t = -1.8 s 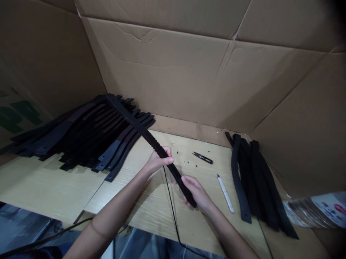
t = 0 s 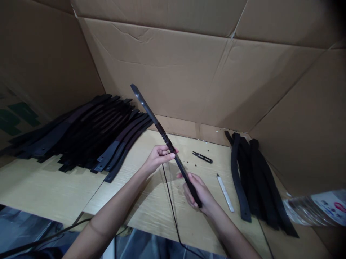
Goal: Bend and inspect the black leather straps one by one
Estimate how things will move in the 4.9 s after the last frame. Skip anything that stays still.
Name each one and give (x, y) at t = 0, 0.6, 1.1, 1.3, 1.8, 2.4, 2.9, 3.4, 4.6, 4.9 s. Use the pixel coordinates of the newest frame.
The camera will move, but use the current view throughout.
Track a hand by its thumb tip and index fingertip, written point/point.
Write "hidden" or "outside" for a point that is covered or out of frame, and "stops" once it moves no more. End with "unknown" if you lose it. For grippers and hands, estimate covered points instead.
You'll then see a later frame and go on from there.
left hand: (176, 155)/(178, 153) (175, 149)/(172, 157) (176, 154)/(169, 158) (174, 152)/(178, 149) (174, 156)/(181, 146) (177, 157)/(171, 158) (173, 155)/(176, 151) (175, 156)/(178, 152) unknown
right hand: (188, 172)/(179, 177) (185, 172)/(184, 180) (177, 184)/(174, 181) (181, 175)/(181, 183) (186, 173)/(181, 185) (189, 176)/(178, 187) (187, 171)/(180, 178) (189, 170)/(182, 182) (187, 173)/(176, 178) (183, 175)/(177, 177)

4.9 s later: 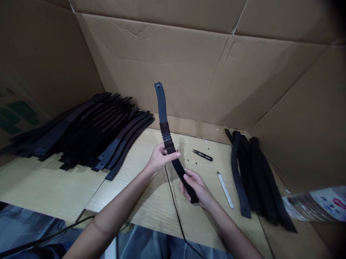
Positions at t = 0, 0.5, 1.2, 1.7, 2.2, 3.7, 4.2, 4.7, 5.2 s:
curved black strap with cord-wrapped middle: (169, 144) (172, 144) (173, 143) (174, 144) (181, 143) (178, 148) (180, 150) (180, 151) (177, 148)
left hand: (181, 154)/(174, 152) (179, 155)/(178, 148) (178, 157)/(178, 149) (175, 157)/(182, 144) (176, 163)/(185, 152) (185, 163)/(182, 162) (183, 170)/(189, 165) (182, 168)/(189, 165) (177, 152)/(183, 153)
right hand: (184, 173)/(178, 175) (187, 172)/(179, 177) (187, 171)/(176, 175) (187, 170)/(183, 176) (190, 167)/(193, 166) (188, 169)/(176, 175) (192, 171)/(181, 180) stops

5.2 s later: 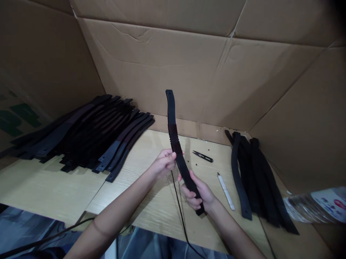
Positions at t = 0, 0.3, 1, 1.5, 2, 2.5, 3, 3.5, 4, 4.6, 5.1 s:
curved black strap with cord-wrapped middle: (176, 149) (175, 147) (170, 147) (166, 145) (167, 142) (163, 146) (169, 143) (170, 142) (167, 145) (169, 145) (172, 145)
thin black cord: (179, 206) (179, 206) (177, 204) (171, 202) (172, 202) (169, 202) (172, 202) stops
left hand: (176, 153)/(183, 155) (174, 149)/(181, 153) (168, 144)/(173, 148) (166, 140)/(166, 145) (169, 142)/(172, 143) (166, 141)/(167, 140) (169, 145)/(170, 139) (169, 145)/(172, 138) (170, 146)/(168, 140) (171, 147)/(172, 137) (172, 153)/(173, 134)
right hand: (191, 172)/(179, 181) (188, 170)/(177, 180) (184, 172)/(175, 183) (187, 170)/(185, 171) (188, 169)/(188, 189) (188, 169)/(189, 177) (185, 172)/(185, 173) (188, 168)/(182, 178) (184, 172)/(183, 178) (186, 171)/(184, 179) (190, 169)/(188, 173)

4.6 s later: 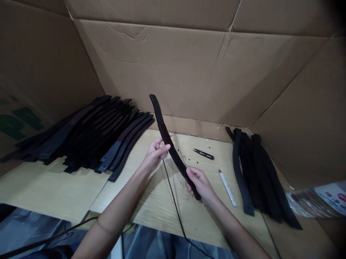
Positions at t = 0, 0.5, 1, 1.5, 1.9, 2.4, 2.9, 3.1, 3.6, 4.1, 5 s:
left hand: (171, 146)/(172, 136) (172, 151)/(173, 133) (174, 151)/(172, 139) (173, 147)/(170, 138) (172, 148)/(174, 136) (173, 148)/(170, 153) (175, 148)/(180, 145) (177, 153)/(179, 148) (176, 150)/(178, 145) (177, 153)/(172, 150) (179, 155)/(170, 153)
right hand: (186, 169)/(185, 177) (191, 167)/(189, 171) (188, 168)/(184, 178) (187, 169)/(182, 175) (188, 169)/(181, 176) (187, 171)/(178, 176) (188, 167)/(185, 176) (187, 168)/(181, 174) (187, 169)/(184, 177) (187, 171)/(182, 171) (183, 174)/(181, 173)

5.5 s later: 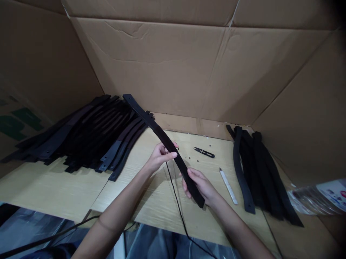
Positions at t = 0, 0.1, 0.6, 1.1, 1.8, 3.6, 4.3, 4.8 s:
curved black strap with cord-wrapped middle: (169, 145) (169, 146) (168, 146) (171, 145) (176, 145) (176, 148) (177, 145) (177, 144)
left hand: (177, 155)/(177, 148) (179, 156)/(176, 149) (176, 152)/(175, 147) (176, 153)/(179, 144) (177, 152)/(179, 156) (179, 148)/(178, 151) (180, 151)/(181, 148) (179, 150)/(174, 150)
right hand: (187, 169)/(180, 176) (187, 169)/(180, 176) (184, 175)/(183, 172) (190, 171)/(180, 172) (187, 171)/(183, 166) (193, 167)/(184, 168) (186, 171)/(185, 171) (186, 168)/(186, 171)

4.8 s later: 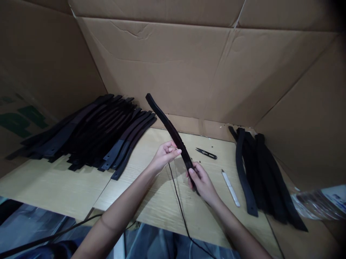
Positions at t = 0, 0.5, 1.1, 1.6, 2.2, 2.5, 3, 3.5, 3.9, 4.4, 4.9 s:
thin black cord: (179, 202) (179, 202) (178, 198) (180, 193) (178, 192) (178, 192) (176, 189) (177, 190) (177, 191) (176, 191) (178, 194)
left hand: (182, 150)/(176, 151) (182, 150)/(184, 150) (184, 151)/(181, 147) (185, 153)/(187, 149) (182, 148)/(178, 146) (182, 149)/(183, 142) (183, 150)/(181, 145) (184, 152)/(185, 147) (184, 153)/(185, 145) (184, 154)/(186, 144) (186, 156)/(186, 150)
right hand: (189, 168)/(188, 171) (193, 167)/(188, 172) (192, 167)/(183, 171) (194, 165)/(186, 170) (190, 166)/(190, 174) (193, 165)/(192, 173) (190, 167)/(187, 170) (195, 163)/(186, 169) stops

